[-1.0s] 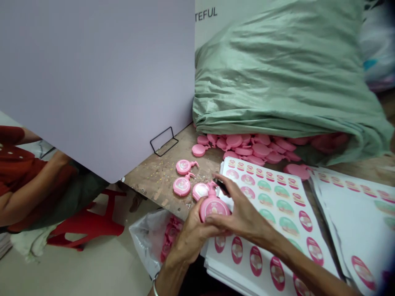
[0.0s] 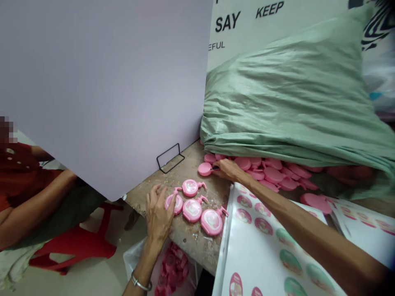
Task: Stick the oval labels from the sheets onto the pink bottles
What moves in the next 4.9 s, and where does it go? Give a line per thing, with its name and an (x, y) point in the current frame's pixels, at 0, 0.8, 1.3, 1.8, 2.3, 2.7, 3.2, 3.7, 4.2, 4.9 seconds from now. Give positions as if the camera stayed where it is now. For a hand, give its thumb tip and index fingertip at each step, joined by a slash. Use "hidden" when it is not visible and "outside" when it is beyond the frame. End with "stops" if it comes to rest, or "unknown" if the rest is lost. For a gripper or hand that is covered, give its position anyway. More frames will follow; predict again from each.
pink pump bottle: (205, 169) (252, 266) (261, 231) (261, 230) (259, 230) (259, 230) (257, 225) (256, 228) stops
small black tweezers: (216, 168) (287, 228) (287, 230) (289, 235) (289, 236) (286, 237) (316, 234) (292, 237) stops
pink oval label: (264, 225) (264, 225) (264, 225) (267, 231) (267, 231) (268, 231) (278, 219) (255, 227) stops
left hand: (174, 195)/(170, 185) (255, 248)/(251, 243) (268, 220)/(260, 218) (266, 219)/(261, 217) (264, 219)/(260, 218) (262, 218)/(261, 219) (252, 211)/(253, 208) (244, 209)/(254, 209) (241, 209)/(257, 212) (264, 225)/(259, 212)
right hand: (212, 169)/(215, 170) (283, 226)/(283, 229) (284, 227)/(281, 228) (282, 231)/(283, 237) (283, 231)/(284, 238) (278, 232)/(283, 236) (297, 224)/(292, 224) (275, 231)/(267, 220) (273, 232)/(267, 223) (270, 230)/(266, 222)

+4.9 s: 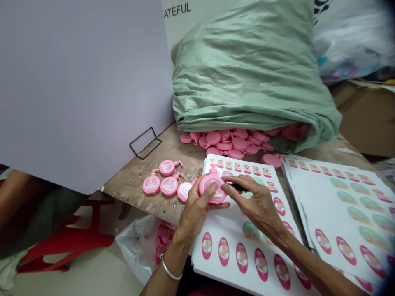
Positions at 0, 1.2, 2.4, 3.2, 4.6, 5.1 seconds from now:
pink pump bottle: (212, 188) (173, 197) stops
pink pump bottle: (214, 151) (214, 151) (193, 198) (216, 236) (204, 196) (204, 194)
small black tweezers: (237, 187) (229, 149) (215, 212) (229, 204) (227, 185) (226, 184)
pink oval label: (213, 188) (173, 197) stops
left hand: (217, 182)/(217, 174) (173, 189)/(171, 187) (191, 195)/(188, 185) (216, 224)/(214, 210) (204, 183)/(208, 182) (203, 184)/(207, 185)
right hand: (223, 186)/(222, 181) (228, 150)/(229, 150) (199, 196)/(204, 204) (213, 204)/(219, 213) (225, 184)/(225, 187) (225, 184)/(225, 187)

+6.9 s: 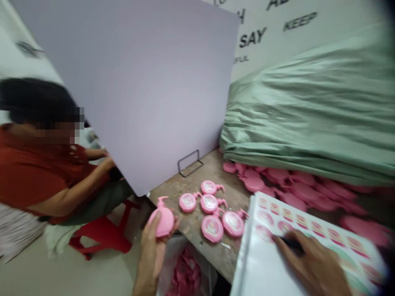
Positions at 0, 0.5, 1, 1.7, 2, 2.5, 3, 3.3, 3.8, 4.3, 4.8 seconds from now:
pink pump bottle: (161, 221) (280, 282) (281, 280) (281, 270) (281, 269) (279, 268) (283, 271) (279, 271) (280, 271) (281, 270) (286, 273)
small black tweezers: hidden (290, 240) (302, 252) (330, 278) (326, 277) (322, 273) (323, 274) (328, 275) (324, 275) stops
pink oval label: (264, 234) (263, 232) (276, 216) (289, 270) (287, 270) (283, 269) (286, 272) (291, 271) (286, 273) stops
left hand: (163, 211)/(163, 205) (293, 274)/(285, 257) (294, 275)/(287, 260) (271, 240)/(280, 243) (269, 239)/(279, 242) (265, 236)/(283, 245) (270, 240)/(281, 242) (267, 236)/(276, 239) (264, 234)/(285, 245) (266, 235)/(286, 246) (286, 254)/(287, 246)

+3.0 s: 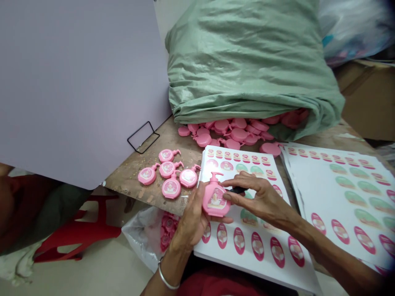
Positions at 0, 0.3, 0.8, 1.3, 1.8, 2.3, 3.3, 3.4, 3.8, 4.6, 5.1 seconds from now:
pink pump bottle: (216, 199) (216, 199) (215, 199) (215, 199) (216, 200) (216, 200) (213, 199) (213, 199) (208, 199) (171, 178) (173, 171)
small black tweezers: (237, 190) (239, 189) (237, 190) (237, 190) (237, 190) (237, 191) (233, 191) (233, 190) (230, 191) (230, 151) (211, 131)
pink oval label: (217, 199) (219, 197) (216, 199) (216, 200) (216, 200) (216, 200) (212, 199) (212, 199) (209, 199) (172, 177) (173, 170)
left hand: (204, 182)/(216, 179) (204, 180)/(215, 178) (202, 179)/(219, 181) (202, 179)/(219, 181) (211, 188)/(219, 181) (213, 188)/(217, 181) (201, 182)/(214, 178) (199, 180)/(213, 178) (210, 192)/(211, 182) (168, 170)/(167, 169) (184, 184)/(189, 181)
right hand: (223, 194)/(219, 187) (225, 192)/(220, 187) (224, 194)/(220, 188) (223, 195)/(219, 188) (223, 194)/(220, 188) (224, 195)/(221, 190) (221, 195)/(219, 189) (221, 194)/(218, 189) (220, 195)/(215, 191) (221, 153)/(223, 149) (200, 133)/(209, 139)

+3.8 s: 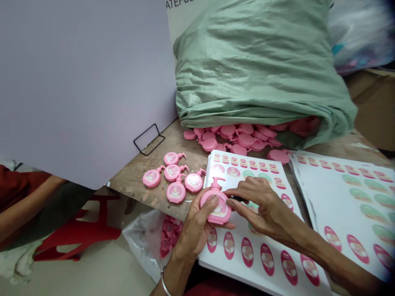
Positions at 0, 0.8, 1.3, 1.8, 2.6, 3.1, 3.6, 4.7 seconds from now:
pink pump bottle: (215, 206) (177, 182) (179, 174) stops
pink pump bottle: (209, 144) (209, 144) (207, 143) (211, 200) (214, 210) (209, 209) (214, 217) (225, 229)
small black tweezers: (239, 198) (238, 157) (218, 136) (252, 198) hidden hidden hidden (256, 220)
white sheet of oval labels: (256, 220) (256, 220) (256, 220) (298, 213) hidden hidden outside (382, 225)
pink oval label: (217, 206) (177, 181) (179, 173) stops
left hand: (219, 198)/(219, 188) (174, 174)/(173, 172) (191, 189)/(196, 186) (215, 188)/(209, 180) (222, 206)/(214, 194) (218, 202)/(208, 190) (223, 210)/(219, 204) (232, 220)/(230, 216)
right hand: (229, 202)/(224, 197) (229, 158)/(230, 154) (206, 137)/(215, 143) (252, 196)/(244, 195) unknown

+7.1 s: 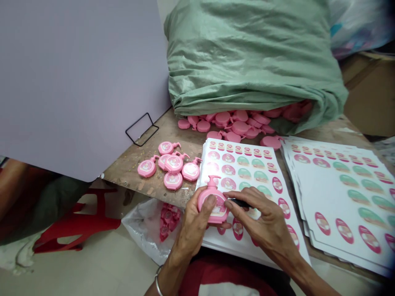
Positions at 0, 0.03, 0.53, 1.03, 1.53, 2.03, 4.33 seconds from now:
pink pump bottle: (213, 205) (213, 205) (213, 203) (200, 203) (176, 158) (188, 144) (188, 144)
small black tweezers: (239, 202) (240, 202) (237, 191) (271, 185) (257, 153) hidden (228, 194)
pink oval label: (214, 205) (214, 205) (214, 203) (202, 203) (176, 158) (188, 143) (188, 143)
left hand: (214, 193)/(217, 189) (216, 195)/(218, 190) (209, 197)/(210, 190) (203, 192)/(204, 191) (177, 151)/(171, 149) (196, 181)/(197, 173) unknown
right hand: (228, 201)/(225, 197) (228, 201)/(225, 197) (219, 201)/(231, 176) (256, 180)/(260, 173) (248, 152)/(250, 152) unknown

